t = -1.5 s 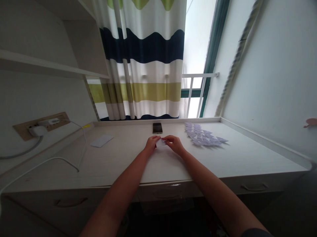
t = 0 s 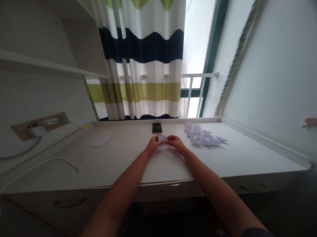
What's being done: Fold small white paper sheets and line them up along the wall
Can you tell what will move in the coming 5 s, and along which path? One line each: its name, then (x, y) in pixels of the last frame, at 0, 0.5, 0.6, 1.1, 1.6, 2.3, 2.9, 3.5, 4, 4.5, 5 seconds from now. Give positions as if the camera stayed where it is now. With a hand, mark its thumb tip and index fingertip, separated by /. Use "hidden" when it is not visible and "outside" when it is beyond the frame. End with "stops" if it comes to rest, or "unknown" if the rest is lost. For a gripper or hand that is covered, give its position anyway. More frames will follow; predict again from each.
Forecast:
small white folded paper: (162, 140) (163, 140) (163, 140) (163, 140) (161, 139) (160, 138) (162, 140) (164, 142) (164, 144) stops

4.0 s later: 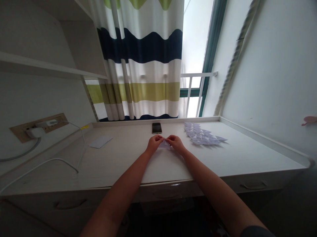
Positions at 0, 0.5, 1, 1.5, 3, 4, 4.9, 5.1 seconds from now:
left hand: (165, 139)/(163, 140) (165, 139)/(164, 140) (167, 140)/(167, 142) (167, 141)/(166, 142) (168, 145)/(165, 147) (167, 143)/(164, 147) (167, 143)/(164, 147) (167, 141)/(166, 144)

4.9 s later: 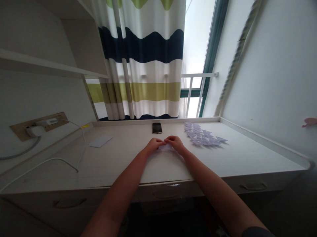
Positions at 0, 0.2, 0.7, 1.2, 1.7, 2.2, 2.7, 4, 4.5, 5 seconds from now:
small white folded paper: (165, 147) (165, 146) (165, 145) (166, 144) (166, 146) (160, 142) (160, 143) (162, 142) stops
left hand: (168, 143)/(165, 147) (167, 142)/(167, 145) (167, 142)/(166, 144) (168, 143)/(165, 144) (167, 142)/(165, 144) (162, 139)/(162, 141) (162, 140)/(161, 141) (164, 139)/(163, 142) stops

